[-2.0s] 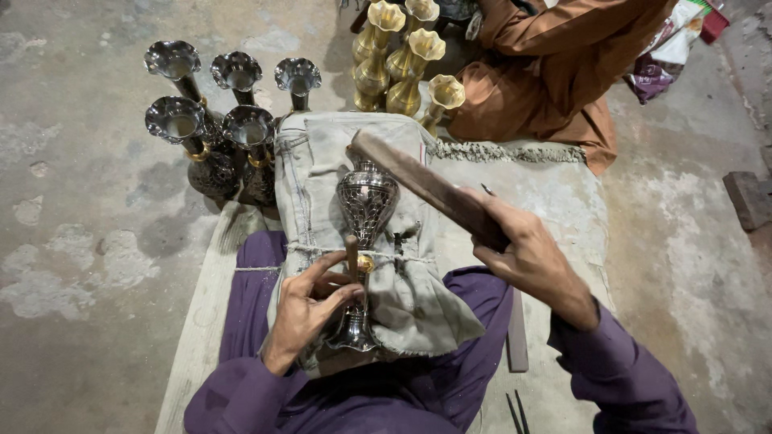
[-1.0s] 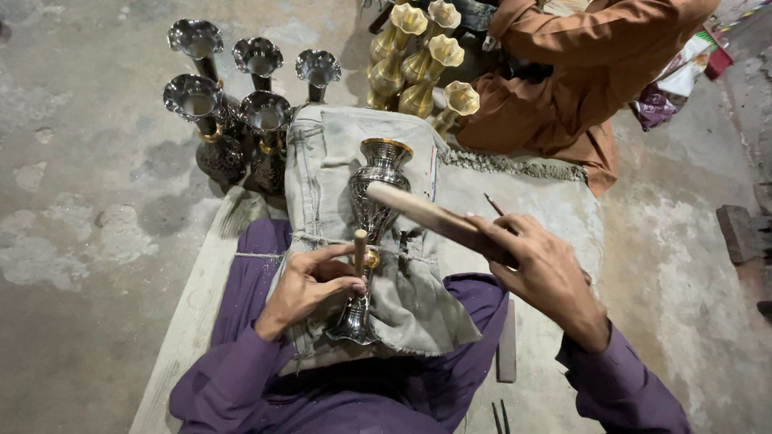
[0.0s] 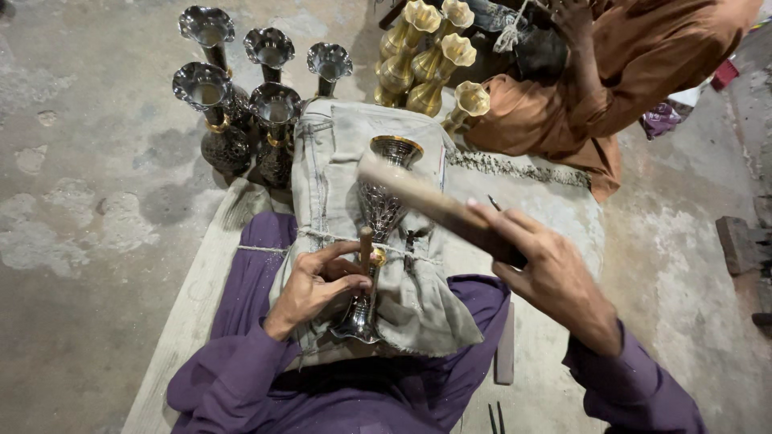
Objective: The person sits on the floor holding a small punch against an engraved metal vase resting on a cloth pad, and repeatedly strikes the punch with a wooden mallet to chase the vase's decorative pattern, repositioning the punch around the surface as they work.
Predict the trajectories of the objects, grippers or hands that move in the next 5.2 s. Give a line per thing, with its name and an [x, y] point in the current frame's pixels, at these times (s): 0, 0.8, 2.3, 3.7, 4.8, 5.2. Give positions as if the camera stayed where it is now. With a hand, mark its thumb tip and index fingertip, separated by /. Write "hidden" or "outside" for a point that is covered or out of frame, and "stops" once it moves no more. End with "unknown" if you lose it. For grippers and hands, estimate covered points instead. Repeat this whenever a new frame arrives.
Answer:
long wooden mallet: [461, 221] [484, 241] [476, 237] [478, 229] [335, 313] [374, 285]
small punch: [365, 254] [367, 259] [369, 260] [367, 253] [314, 239] [322, 237]
engraved dark metal vase: [380, 231] [380, 231] [380, 231] [380, 231] [367, 226] [363, 225]
left hand: [362, 281]/[366, 245] [363, 283]/[367, 247] [364, 286]/[370, 249] [362, 277]/[363, 244] [333, 259]/[308, 231] [340, 257]/[323, 230]
right hand: [498, 268]/[473, 203] [502, 266]/[475, 217] [504, 271]/[482, 212] [499, 250]/[469, 203] [369, 345]/[366, 305] [371, 330]/[385, 290]

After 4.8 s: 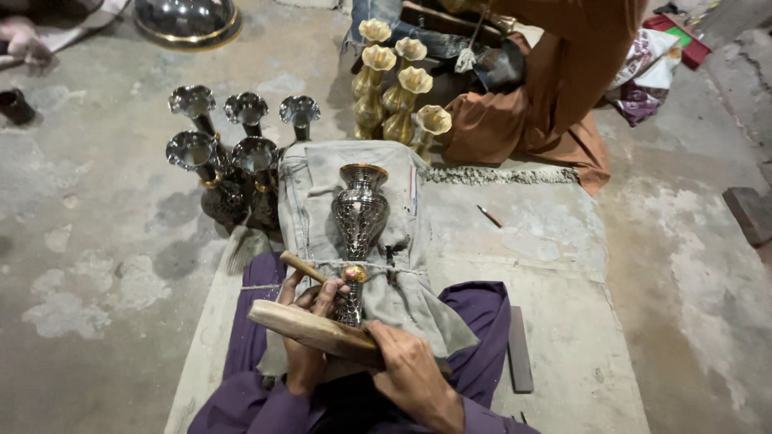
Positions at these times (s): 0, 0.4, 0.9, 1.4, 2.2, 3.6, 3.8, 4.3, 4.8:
long wooden mallet: [338, 339] [375, 307] [470, 273] [421, 257] [457, 266] [452, 264] [442, 252] [435, 248] [442, 245]
small punch: [311, 271] [317, 267] [330, 285] [338, 288] [338, 289] [341, 286] [340, 285] [339, 280] [342, 277]
left hand: [330, 287]/[306, 264] [335, 284]/[317, 261] [340, 300]/[320, 268] [346, 301]/[328, 276] [346, 302]/[329, 276] [344, 302]/[333, 277] [346, 302]/[333, 274] [344, 300]/[330, 272] [347, 299]/[334, 267]
right hand: [375, 366]/[366, 326] [377, 352]/[385, 310] [410, 305]/[421, 292] [447, 280]/[428, 238] [476, 268]/[445, 244] [469, 284]/[453, 248] [473, 284]/[466, 233] [471, 283]/[460, 231] [474, 281]/[460, 229]

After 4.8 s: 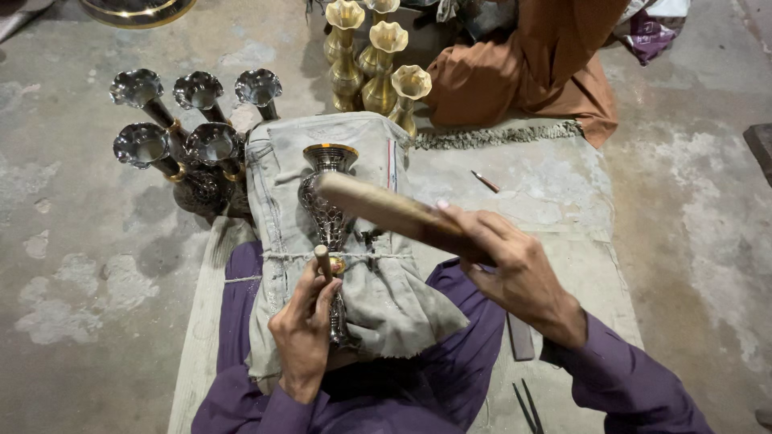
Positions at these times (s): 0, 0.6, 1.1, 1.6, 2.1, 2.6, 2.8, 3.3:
long wooden mallet: [425, 224] [417, 207] [414, 222] [443, 222] [431, 229] [427, 230] [436, 235] [438, 230]
right hand: [462, 259]/[443, 207] [454, 232]/[429, 185] [444, 231]/[404, 197] [464, 220]/[422, 196] [460, 234]/[419, 207] [460, 239]/[430, 206] [468, 240]/[424, 212] [463, 230]/[425, 208]

